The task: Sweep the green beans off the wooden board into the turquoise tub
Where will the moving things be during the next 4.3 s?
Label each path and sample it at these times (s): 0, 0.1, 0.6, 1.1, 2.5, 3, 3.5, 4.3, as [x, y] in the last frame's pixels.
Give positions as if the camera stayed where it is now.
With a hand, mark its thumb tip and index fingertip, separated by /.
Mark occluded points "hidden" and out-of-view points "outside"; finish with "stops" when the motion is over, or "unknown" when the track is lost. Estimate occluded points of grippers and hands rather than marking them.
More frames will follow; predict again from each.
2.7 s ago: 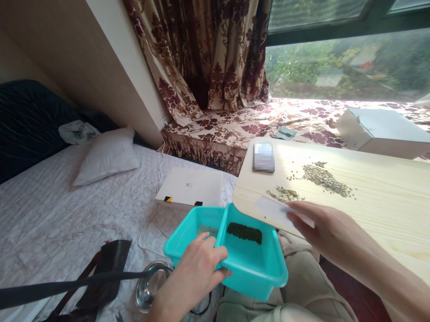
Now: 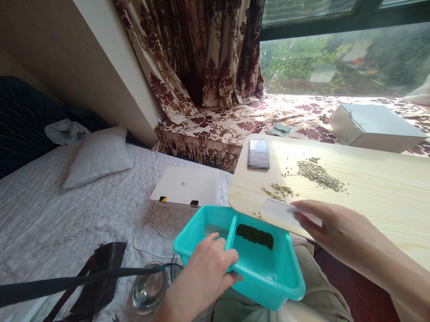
turquoise two-compartment tub: [239, 253] [238, 253] [238, 253] [239, 252] [260, 261] [251, 259] [253, 261] [255, 260]
white plastic scraper: [286, 216] [285, 214] [281, 216] [289, 216] [312, 203] [298, 210] [309, 220] hidden
left hand: [236, 281]/[232, 270] [235, 281]/[231, 270] [236, 280]/[230, 268] [239, 279]/[232, 267] [257, 292]/[248, 277] [246, 285]/[240, 275] [250, 287]/[242, 278] [254, 289]/[244, 277]
right hand: [298, 210]/[287, 208] [297, 209]/[287, 209] [292, 209]/[283, 209] [300, 211]/[292, 210] [323, 203]/[315, 203] [310, 209]/[300, 206] [325, 218]/[312, 214] unknown

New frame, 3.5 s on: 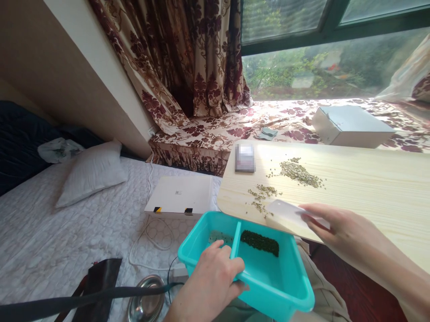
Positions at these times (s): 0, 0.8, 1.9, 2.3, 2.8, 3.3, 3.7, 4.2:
turquoise two-compartment tub: [245, 262] [246, 261] [241, 256] [242, 252] [242, 252] [243, 254] [245, 254] [248, 255]
white plastic scraper: [292, 216] hidden [282, 207] [271, 206] [268, 200] [260, 184] [256, 189] [256, 188]
small pile of green beans: [263, 198] [262, 198] [260, 201] [262, 199] [261, 205] [259, 205] stops
left hand: [242, 289]/[234, 280] [246, 290]/[236, 279] [238, 285]/[233, 273] [243, 288]/[234, 270] [242, 289]/[234, 270] [241, 289]/[234, 271] [245, 288]/[239, 272] [248, 285]/[241, 272]

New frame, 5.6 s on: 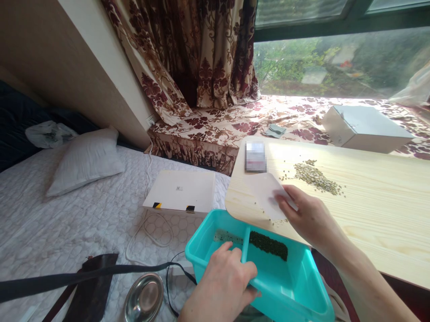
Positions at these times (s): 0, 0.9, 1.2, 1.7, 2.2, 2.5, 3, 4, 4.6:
turquoise two-compartment tub: [255, 263] [245, 261] [233, 258] [246, 264] [248, 265] [249, 266] [250, 265] [250, 266] [270, 276]
white plastic scraper: [269, 194] [253, 193] [242, 203] [267, 195] [268, 197] [265, 197] [265, 200] [261, 202] [316, 234]
small pile of green beans: [272, 219] [270, 219] [280, 193] [276, 220] hidden hidden hidden hidden [274, 200]
left hand: [256, 297]/[247, 282] [247, 291]/[238, 279] [233, 285]/[227, 280] [246, 293]/[239, 282] [249, 293]/[241, 284] [250, 295]/[241, 283] [252, 295]/[242, 284] [252, 296]/[241, 283] [273, 310]/[261, 293]
right hand: [279, 195]/[281, 200] [264, 193]/[264, 197] [252, 200]/[252, 206] [279, 196]/[279, 199] [279, 197]/[277, 200] [277, 197]/[274, 199] [276, 199]/[276, 203] [272, 202]/[271, 206] [325, 229]/[316, 223]

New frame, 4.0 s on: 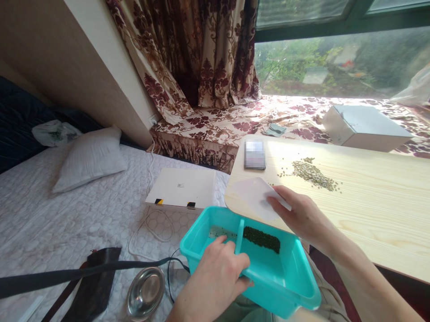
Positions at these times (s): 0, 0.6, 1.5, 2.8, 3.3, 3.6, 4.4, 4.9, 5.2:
turquoise two-compartment tub: [248, 259] [268, 268] [275, 270] [268, 268] [255, 261] [238, 256] [239, 254] [242, 251] [243, 252]
white plastic scraper: [259, 197] [312, 228] [305, 228] [287, 216] [292, 215] [289, 217] [296, 221] [296, 227] [296, 222]
left hand: [250, 286]/[240, 274] [269, 299]/[258, 284] [278, 298]/[266, 282] [271, 299]/[259, 282] [256, 292]/[245, 279] [238, 281]/[231, 274] [239, 277]/[232, 271] [242, 281]/[234, 268] [243, 282]/[234, 269]
right hand: [269, 197]/[269, 201] [320, 222]/[312, 217] [313, 225]/[308, 224] [293, 209]/[293, 215] [302, 213]/[294, 207] [303, 217]/[293, 211] [311, 220]/[300, 215] [314, 225]/[302, 221] [310, 218]/[300, 214]

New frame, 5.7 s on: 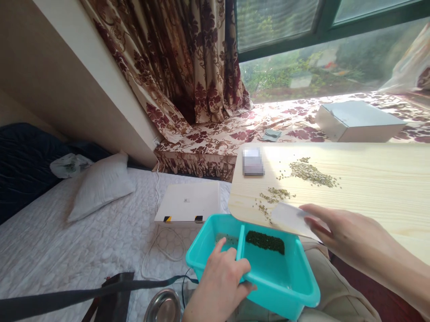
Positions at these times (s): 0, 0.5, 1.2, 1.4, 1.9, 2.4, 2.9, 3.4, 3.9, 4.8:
white plastic scraper: [294, 219] [297, 224] [293, 229] [302, 225] [297, 223] [293, 224] [294, 226] [303, 217] [294, 219] [294, 220]
right hand: [308, 217]/[299, 214] [310, 220]/[305, 223] [301, 221]/[298, 225] [309, 218]/[308, 221] [305, 217]/[302, 219] [305, 219]/[300, 218] [303, 219]/[299, 220] [314, 214]/[305, 209] [307, 215]/[299, 213] [305, 215]/[297, 215]

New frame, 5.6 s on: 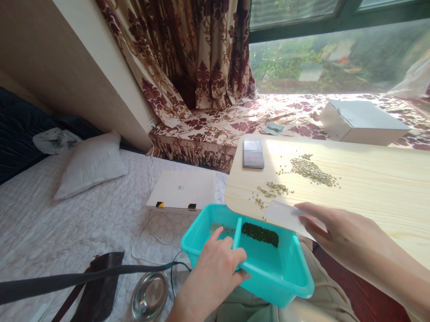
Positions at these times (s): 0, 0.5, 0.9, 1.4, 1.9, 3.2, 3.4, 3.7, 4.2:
turquoise two-compartment tub: [247, 251] [248, 252] [248, 253] [248, 249] [227, 239] [235, 244] stops
white plastic scraper: [289, 218] [293, 209] [275, 197] [271, 191] [263, 192] [281, 198] [274, 200] [275, 203] [275, 208]
small pile of green beans: [271, 191] [271, 191] [260, 201] [260, 201] [260, 202] [262, 198] [263, 197] [264, 195] [271, 189]
left hand: [245, 274]/[238, 267] [248, 276]/[239, 267] [248, 277]/[240, 267] [247, 273]/[239, 262] [226, 260]/[223, 256] [235, 265]/[230, 259] stops
right hand: [303, 215]/[293, 213] [304, 208]/[297, 204] [285, 194]/[279, 195] [282, 188]/[277, 189] [277, 189]/[270, 189] [294, 197]/[287, 198] [287, 198]/[281, 202] [288, 200]/[282, 203] [288, 202]/[279, 203]

